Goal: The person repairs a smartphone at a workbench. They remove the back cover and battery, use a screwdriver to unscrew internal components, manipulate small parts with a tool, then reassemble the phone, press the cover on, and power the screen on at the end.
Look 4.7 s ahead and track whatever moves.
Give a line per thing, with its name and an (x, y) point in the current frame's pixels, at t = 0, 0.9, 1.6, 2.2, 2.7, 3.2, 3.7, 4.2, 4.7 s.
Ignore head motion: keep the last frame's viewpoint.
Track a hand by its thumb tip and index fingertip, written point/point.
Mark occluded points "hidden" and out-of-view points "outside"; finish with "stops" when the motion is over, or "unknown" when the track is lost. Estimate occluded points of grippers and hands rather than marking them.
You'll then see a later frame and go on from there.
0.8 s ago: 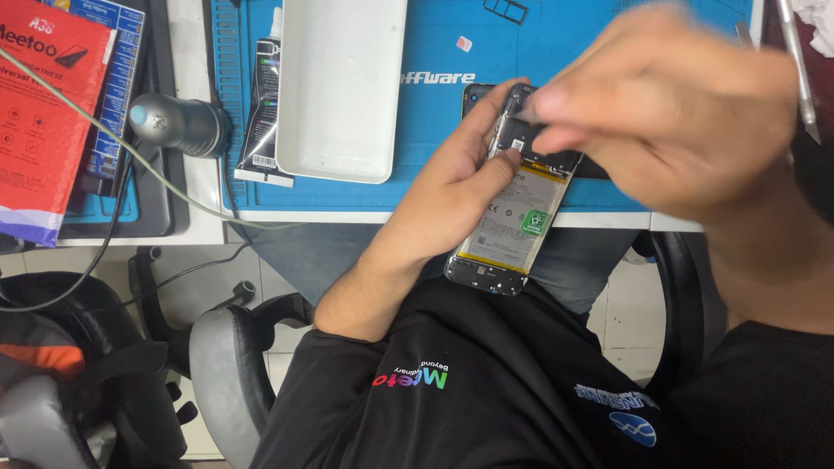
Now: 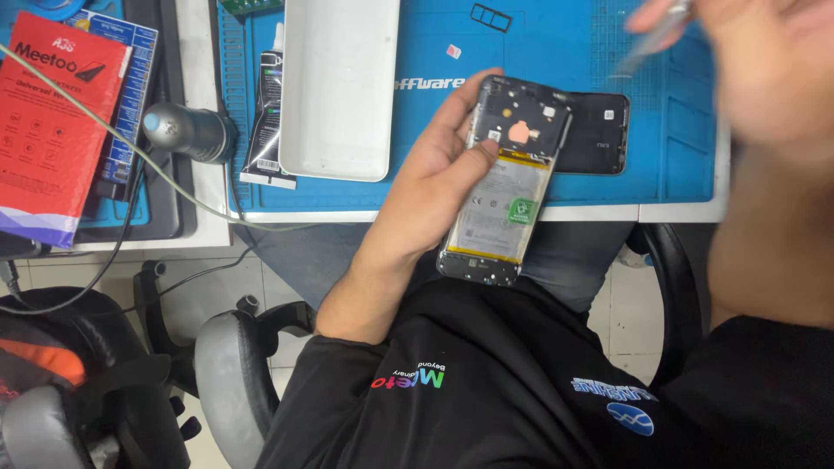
realme smartphone: (504, 180) (555, 82) (534, 92) (535, 129) (536, 133) (536, 132) (544, 122) (558, 176) (556, 171)
phone back cover with green rim: (586, 133) (586, 133) (586, 133) hidden hidden hidden hidden (547, 143) (546, 156)
metal tweezers: (654, 39) (753, 98) stops
left hand: (496, 147)/(500, 72) (499, 65)/outside (495, 76)/(473, 21) (486, 170)/(470, 57) (478, 176)/(490, 82) (474, 181)/(491, 79) (489, 161)/(513, 30) (468, 159)/(471, 131) (484, 163)/(494, 139)
right hand: (622, 39)/outside (585, 158)/(520, 90) (558, 139)/(553, 60) (565, 189)/(556, 87) (556, 189)/(554, 88) (553, 188)/(556, 84) (554, 169)/(582, 71) (657, 181)/(647, 135) (600, 191)/(609, 155)

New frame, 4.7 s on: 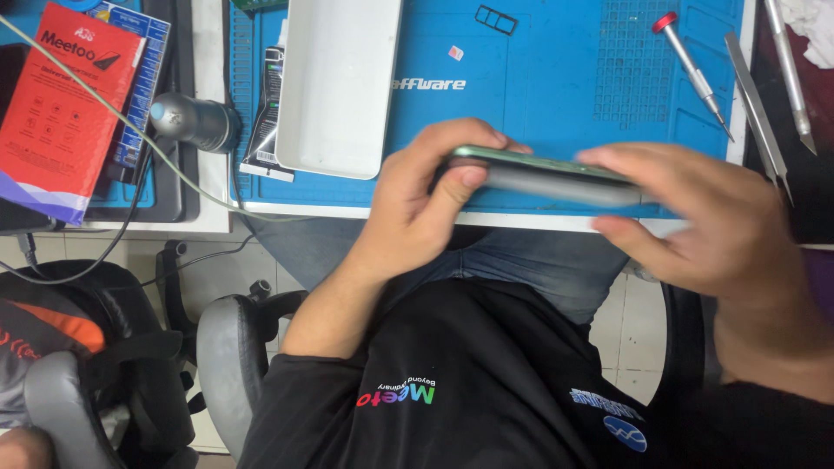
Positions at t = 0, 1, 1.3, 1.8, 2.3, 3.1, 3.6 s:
realme smartphone: (554, 179) (559, 167) (547, 178) (565, 178) (548, 161) (538, 134) (523, 125)
phone back cover with green rim: (547, 163) (531, 169) (526, 177) (548, 180) (545, 156) (534, 113) (521, 82)
small strip of clear tape: (573, 165) hidden hidden (570, 171) (610, 135) hidden hidden
left hand: (480, 167)/(491, 143) (505, 180)/(518, 151) (507, 188)/(520, 158) (512, 196)/(530, 166) (486, 174)/(496, 154) (465, 137)/(464, 108) (443, 116)/(446, 89)
right hand: (600, 202)/(610, 165) (557, 166)/(549, 155) (559, 179)/(569, 159) (578, 163)/(580, 162) (632, 116)/(636, 109) (637, 59)/(595, 56) (599, 44)/(596, 43)

